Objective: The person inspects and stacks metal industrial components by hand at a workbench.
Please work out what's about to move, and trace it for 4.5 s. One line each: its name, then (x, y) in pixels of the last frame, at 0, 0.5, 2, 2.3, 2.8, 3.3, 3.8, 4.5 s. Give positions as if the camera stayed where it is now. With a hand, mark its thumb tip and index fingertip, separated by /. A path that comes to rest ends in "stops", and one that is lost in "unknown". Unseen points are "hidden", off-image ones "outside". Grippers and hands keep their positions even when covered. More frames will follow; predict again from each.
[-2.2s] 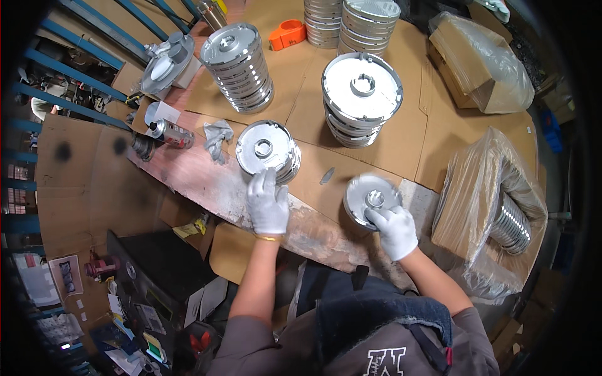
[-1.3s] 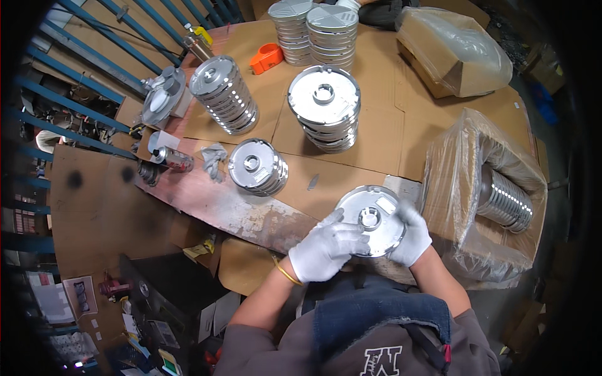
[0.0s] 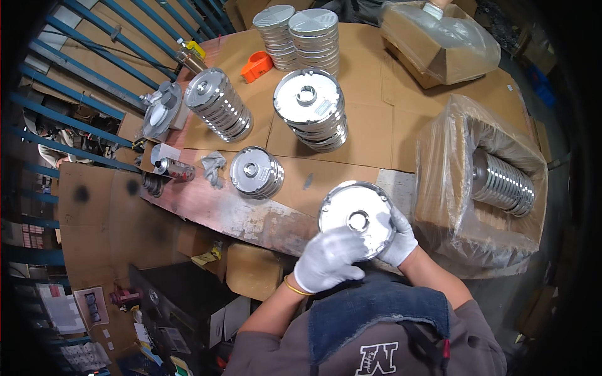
round metal disc: (250, 169) (253, 172) (364, 230) (359, 230) hidden hidden hidden hidden
round metal disc: hidden hidden (264, 177) (286, 190) (360, 232) (366, 242) (353, 230) hidden
round metal disc: hidden hidden hidden (257, 174) (257, 174) (263, 174) (292, 200) (372, 242)
left hand: (360, 267)/(361, 249) (267, 187)/(261, 179) (236, 192)/(241, 181) (245, 212)/(256, 196) (313, 223)/(308, 210) (272, 189)/(267, 182) (271, 234)/(272, 214) (278, 196)/(272, 188)
right hand: (396, 208)/(364, 203) (395, 208)/(367, 204) (415, 206)/(371, 206) (408, 204)/(365, 205) (413, 217)/(368, 214) (414, 221)/(374, 216) (400, 211)/(361, 213) (417, 217)/(380, 213)

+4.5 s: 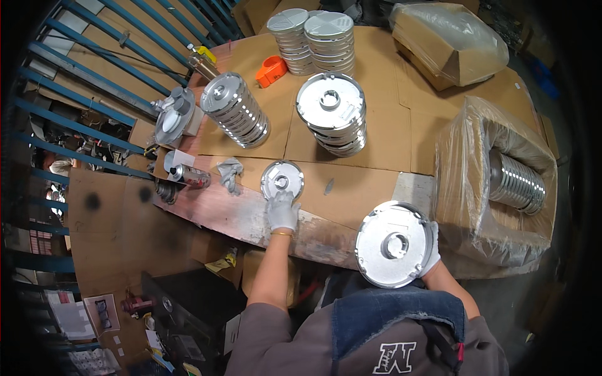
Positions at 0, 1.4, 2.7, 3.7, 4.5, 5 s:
round metal disc: (281, 181) (397, 232) hidden hidden hidden hidden
round metal disc: hidden (303, 210) (457, 223) (491, 157) (488, 151) (467, 147)
left hand: (296, 201)/(290, 194) (286, 218)/(289, 214) (450, 290)/(459, 233) (496, 186)/(485, 157) (486, 177)/(481, 149) (474, 171)/(476, 147)
right hand: (436, 218)/(399, 215) (439, 214)/(404, 210) (503, 216)/(475, 194) (518, 151)/(501, 149) (502, 192)/(506, 161) (456, 187)/(463, 148)

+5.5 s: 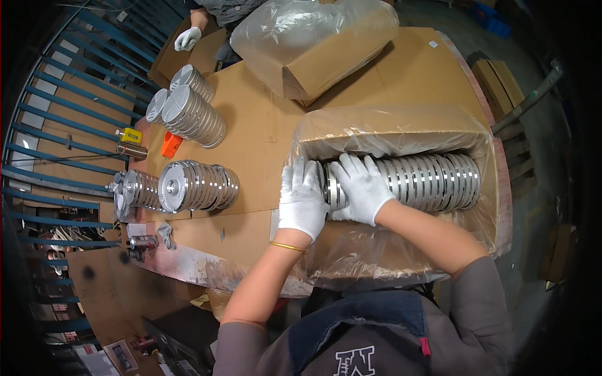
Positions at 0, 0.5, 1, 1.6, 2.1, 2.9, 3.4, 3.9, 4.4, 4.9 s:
round metal disc: (172, 186) (172, 186) (172, 186) (172, 186) (172, 186) (172, 186) (172, 186) (175, 187) (181, 201) (265, 251)
left hand: (328, 201)/(318, 172) (333, 207)/(328, 175) (339, 222)/(339, 222) (309, 205)/(301, 189) (278, 231)/(273, 216) (269, 264)/(265, 252) (266, 263)/(264, 253) (198, 203)/(186, 191) (189, 222)/(183, 211) (228, 234)/(223, 227)
right hand: (339, 213)/(339, 166) (344, 209)/(337, 163) (340, 208)/(331, 159) (325, 223)/(317, 181) (333, 200)/(332, 169) (334, 190)/(329, 172) (376, 208)/(359, 172) (388, 211)/(375, 173) (334, 202)/(344, 175) (280, 251)/(285, 232)

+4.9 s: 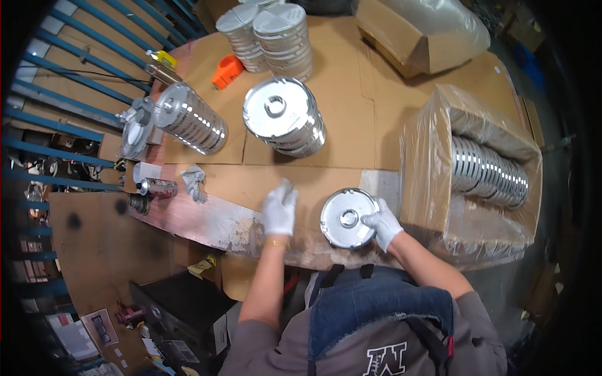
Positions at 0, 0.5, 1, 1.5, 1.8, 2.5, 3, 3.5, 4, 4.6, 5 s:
left hand: (295, 193)/(287, 184) (333, 208)/(334, 203) (352, 205)/(359, 196) (346, 209)/(349, 204) (349, 203)/(353, 195) (345, 208)/(353, 205) (339, 213)/(345, 208) (346, 210)/(351, 207) stops
right hand: (362, 220)/(364, 200) (366, 210)/(368, 201) (359, 201)/(361, 190) (353, 200)/(355, 192) (364, 202)/(366, 199) (363, 200)/(363, 194) (364, 201)/(364, 199) (363, 202)/(362, 196) stops

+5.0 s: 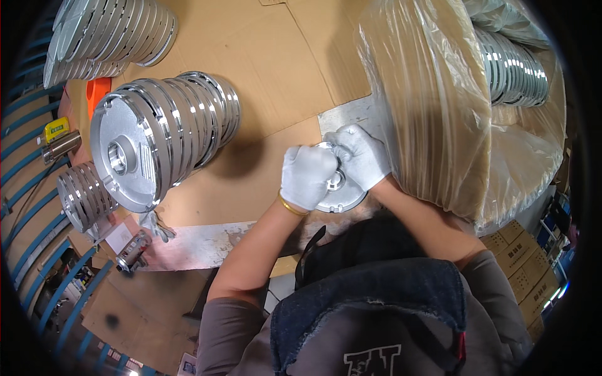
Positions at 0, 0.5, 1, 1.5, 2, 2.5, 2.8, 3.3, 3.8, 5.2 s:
round metal disc: (335, 180) (335, 178) (333, 170) (320, 183) (331, 224) (328, 225) (337, 207) (352, 196) hidden hidden
round metal disc: (122, 154) (122, 154) (122, 154) (122, 154) (122, 154) (122, 154) (122, 154) (138, 203) (324, 239) hidden
round metal disc: hidden hidden hidden hidden hidden hidden hidden hidden (123, 162) (328, 257)
small gray scraper blade: hidden hidden (268, 160) (251, 188) stops
left hand: (325, 170)/(329, 160) (317, 176)/(320, 170) (274, 165)/(272, 156) (255, 201)/(242, 193) (308, 240)/(301, 230) (283, 255)/(295, 241) (334, 277)/(324, 269) (135, 258)/(127, 228) (347, 276)/(346, 269) (351, 281)/(350, 276)
right hand: (336, 150)/(330, 140) (337, 148)/(335, 140) (336, 139)/(331, 130) (332, 212)/(309, 209) (366, 163)/(325, 164) (372, 166)/(337, 161) (374, 205)/(336, 178) (402, 210)/(353, 165) (433, 186)/(327, 168) (445, 198)/(335, 168)

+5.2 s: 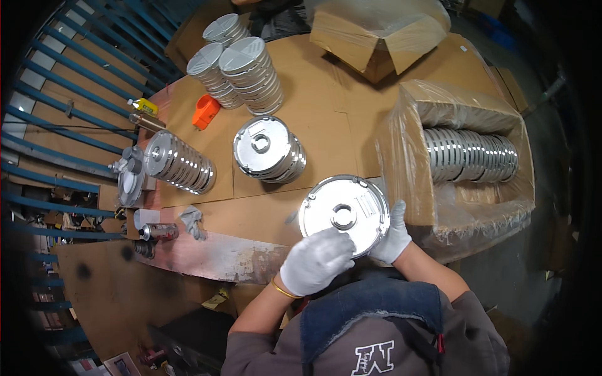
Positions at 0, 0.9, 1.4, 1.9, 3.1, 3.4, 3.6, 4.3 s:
round metal disc: (261, 144) (271, 173) (347, 219) (352, 227) hidden hidden hidden hidden
round metal disc: hidden hidden (262, 149) (262, 150) (411, 230) (463, 210) (503, 188) (461, 187)
left hand: (350, 265)/(351, 252) (228, 193)/(244, 175) (358, 272)/(355, 254) (274, 176)/(271, 161) (266, 171)/(264, 159) (392, 201)/(373, 161) (472, 253)/(495, 229) (459, 185)/(457, 150)
right hand: (407, 203)/(352, 196) (405, 199)/(359, 198) (404, 203)/(355, 198) (404, 205)/(359, 206) (446, 197)/(406, 191) (494, 192)/(465, 176) (514, 175)/(487, 156) (459, 179)/(440, 185)

